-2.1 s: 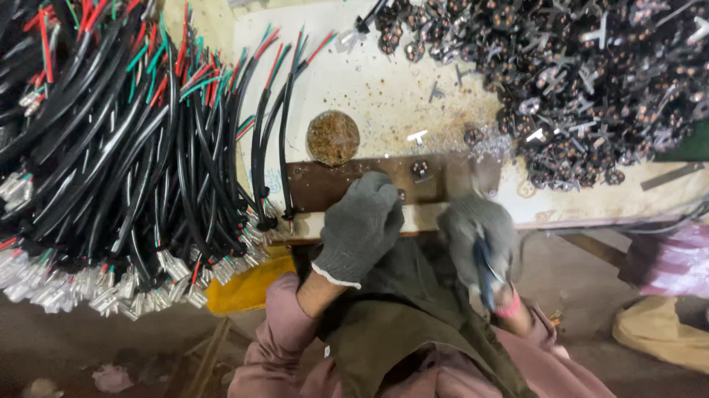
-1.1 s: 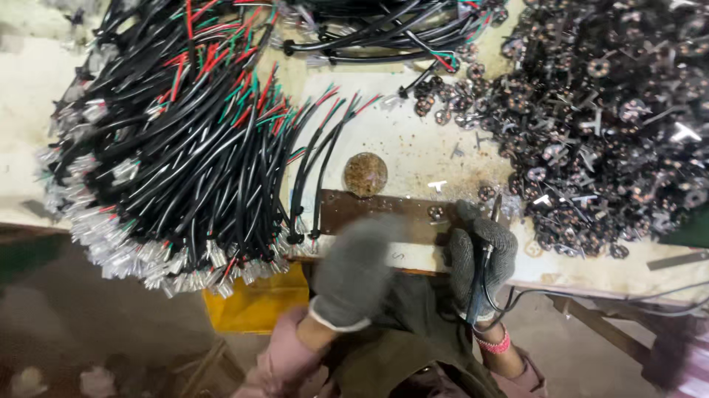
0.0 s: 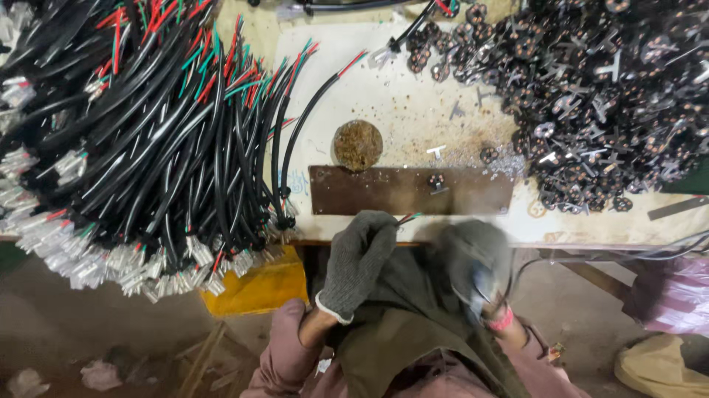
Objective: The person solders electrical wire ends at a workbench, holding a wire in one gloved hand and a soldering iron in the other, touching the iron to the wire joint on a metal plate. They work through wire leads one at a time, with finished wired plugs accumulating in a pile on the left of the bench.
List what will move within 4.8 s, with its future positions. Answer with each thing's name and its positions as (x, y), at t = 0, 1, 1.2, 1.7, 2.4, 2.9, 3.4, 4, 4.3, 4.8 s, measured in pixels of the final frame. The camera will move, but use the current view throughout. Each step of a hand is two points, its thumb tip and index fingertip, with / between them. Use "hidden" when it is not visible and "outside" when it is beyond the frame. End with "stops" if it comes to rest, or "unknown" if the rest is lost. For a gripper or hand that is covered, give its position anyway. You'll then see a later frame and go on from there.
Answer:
blue-handled soldering iron: (481, 282) (468, 262) (470, 263) (478, 249) (500, 252) (470, 245) (464, 225) (480, 261) (461, 265) (454, 265)
black cable with red and green leads: (371, 238) (382, 238) (386, 238) (385, 248) (372, 251) (382, 239) (344, 219) (356, 230) stops
small round black contact plate: (435, 181) (435, 181) (435, 181) (435, 181) (435, 181) (435, 181) (429, 188) (407, 198) stops
left hand: (391, 235)/(392, 227) (391, 250)/(397, 231) (402, 249)/(401, 232) (401, 248)/(403, 242) (397, 247)/(393, 237) (405, 240)/(406, 237) (365, 189)/(356, 189) (401, 216)/(397, 206) stops
right hand: (437, 230)/(450, 212) (419, 249)/(445, 232) (422, 245)/(433, 227) (426, 243)/(453, 212) (446, 218)/(473, 195) (421, 239)/(445, 212) (426, 211)/(458, 195) (425, 241)/(435, 226) (435, 249)/(443, 238) (431, 248)/(438, 236)

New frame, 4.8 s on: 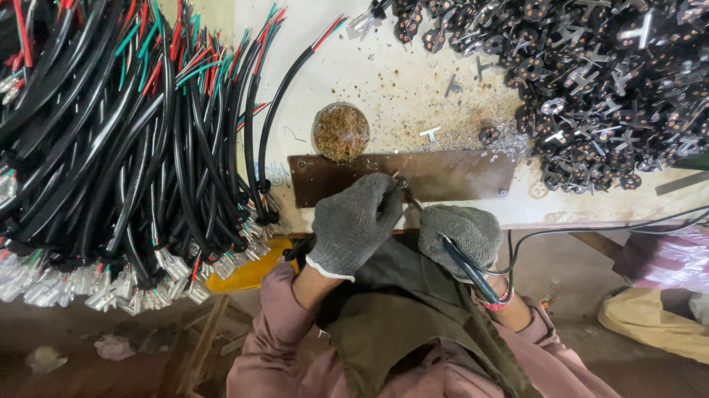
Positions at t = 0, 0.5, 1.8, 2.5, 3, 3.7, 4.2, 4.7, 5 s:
blue-handled soldering iron: (450, 245) (453, 244) (456, 240) (457, 241) (455, 243) (506, 256) (492, 250) (458, 199) (465, 236)
right hand: (426, 228)/(433, 216) (426, 228)/(432, 216) (429, 230)/(435, 215) (427, 227)/(431, 214) (432, 228)/(434, 214) (460, 221)/(461, 213) (457, 213)/(452, 208) (412, 182)/(417, 167) (416, 212)/(437, 201)

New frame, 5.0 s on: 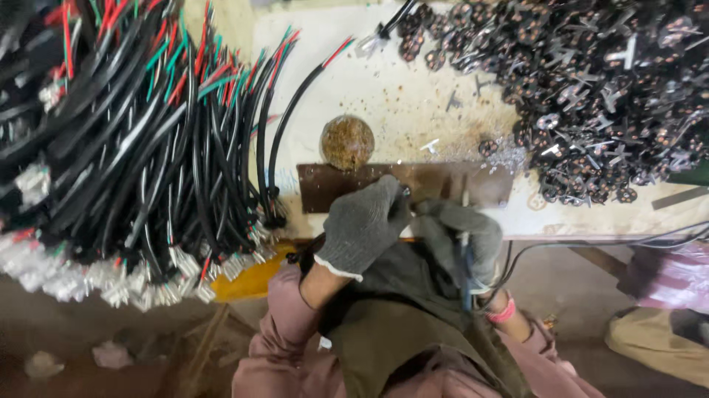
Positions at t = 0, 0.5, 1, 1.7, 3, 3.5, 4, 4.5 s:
blue-handled soldering iron: (465, 245) (417, 233) (461, 240) (460, 237) (455, 239) (462, 234) (462, 232) (460, 226)
black cable with red and green leads: (351, 224) (364, 215) (359, 220) (364, 229) (373, 234) (371, 235) (364, 225) (373, 223)
small round black contact plate: (404, 191) (399, 185) (402, 186) (392, 199) hidden (400, 207) (388, 191) (398, 193)
left hand: (406, 202)/(393, 199) (399, 198)/(390, 192) (400, 200)/(393, 198) (393, 229)/(393, 218) (391, 241)/(397, 221) (400, 235)/(402, 222) (391, 216)/(387, 207) (402, 217)/(399, 208)
right hand: (418, 221)/(439, 211) (411, 234)/(397, 211) (422, 229)/(434, 207) (417, 235)/(440, 208) (426, 241)/(428, 226) (435, 227)/(445, 205) (420, 217)/(445, 195) (422, 214)/(445, 195)

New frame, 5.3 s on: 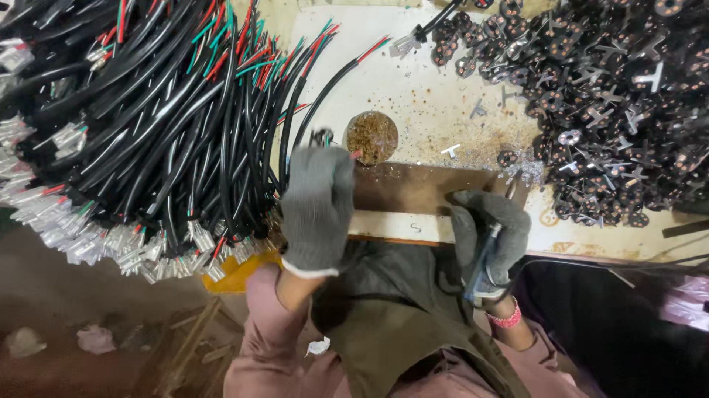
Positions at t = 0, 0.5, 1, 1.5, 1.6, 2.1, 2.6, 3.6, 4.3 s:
blue-handled soldering iron: (491, 237) (463, 250) (444, 238) (447, 237) (450, 234) (479, 260) (453, 268) (459, 262) (462, 263)
black cable with red and green leads: (323, 188) (349, 230) (359, 222) (357, 220) (358, 220) (355, 220) (360, 225) stops
small round black contact plate: (321, 138) (381, 199) (415, 202) stops
left hand: (349, 164)/(346, 163) (377, 219)/(376, 213) (405, 225)/(406, 211) (408, 210)/(405, 202) (408, 206)/(406, 199) (408, 207)/(405, 198) (410, 211)/(409, 200) (412, 209)/(413, 199) (415, 205)/(413, 200)
right hand: (459, 214)/(488, 208) (434, 220)/(442, 215) (426, 222)/(430, 209) (419, 219)/(431, 205) (416, 215)/(433, 202) (438, 230)/(449, 210) (431, 258)/(437, 240) (436, 246)/(444, 233) (438, 246)/(443, 234)

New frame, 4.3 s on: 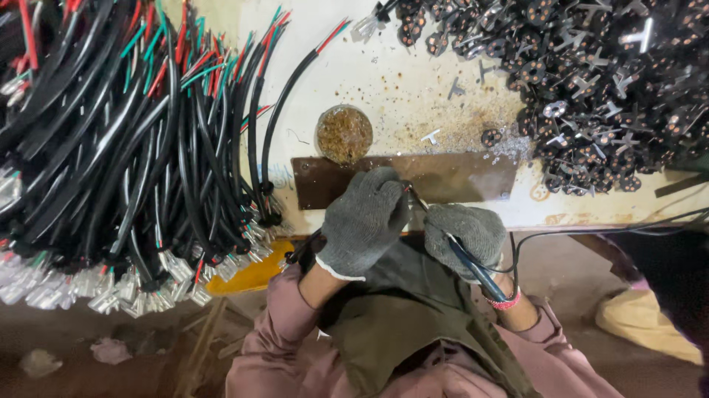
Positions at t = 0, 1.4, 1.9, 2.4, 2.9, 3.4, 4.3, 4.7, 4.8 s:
blue-handled soldering iron: (456, 244) (470, 229) (459, 207) (430, 223) (469, 227) (442, 218) (481, 206) (455, 237) (497, 233)
black cable with red and green leads: (349, 221) (327, 217) (332, 214) (330, 216) (342, 223) (347, 218) hidden hidden hidden
black cable with red and green leads: (253, 132) (253, 132) (253, 132) (253, 132) (253, 132) (253, 132) (252, 139) (393, 209) (440, 210)
small round black contact plate: (405, 188) (375, 182) (377, 182) (379, 181) (400, 191) hidden hidden hidden hidden
small round black contact plate: (491, 137) (444, 177) (440, 175) (436, 172) stops
left hand: (403, 194)/(399, 190) (369, 183)/(368, 188) (371, 188)/(368, 190) (371, 185)/(370, 186) (392, 197)/(388, 194) (370, 220)/(363, 198) (275, 154)/(265, 141) (374, 235)/(389, 224) (393, 237)/(402, 227)
right hand: (431, 229)/(435, 218) (457, 188)/(458, 174) (438, 186)/(444, 164) (419, 218)/(422, 204) (448, 223)/(455, 212) (419, 199)/(426, 187) (455, 180)/(472, 172) (447, 202)/(441, 199) (470, 193)/(459, 188)

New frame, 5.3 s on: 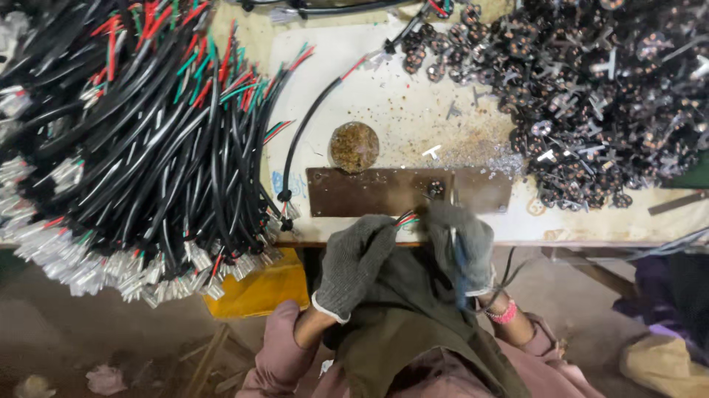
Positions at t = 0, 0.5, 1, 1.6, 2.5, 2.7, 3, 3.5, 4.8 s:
blue-handled soldering iron: (456, 249) (462, 260) (473, 256) (469, 251) (474, 228) (444, 230) (472, 263) (458, 258) (453, 258)
black cable with red and green leads: (371, 238) (376, 242) (381, 250) (383, 249) (329, 222) (352, 227) stops
small round black contact plate: (435, 188) (435, 188) (435, 188) (435, 188) (433, 186) (412, 200) (406, 196) stops
left hand: (387, 239)/(387, 227) (392, 242)/(391, 231) (400, 256)/(398, 244) (402, 248)/(402, 241) (348, 193)/(340, 191) (379, 217)/(374, 208) (396, 216)/(393, 206) (398, 213)/(394, 205) (405, 211)/(401, 201)
right hand: (436, 240)/(440, 229) (413, 242)/(435, 229) (414, 247)/(423, 233) (420, 242)/(448, 218) (433, 206)/(461, 191) (411, 211)/(429, 195) (442, 245)/(448, 220) (431, 246)/(434, 231) (426, 243)/(430, 228)

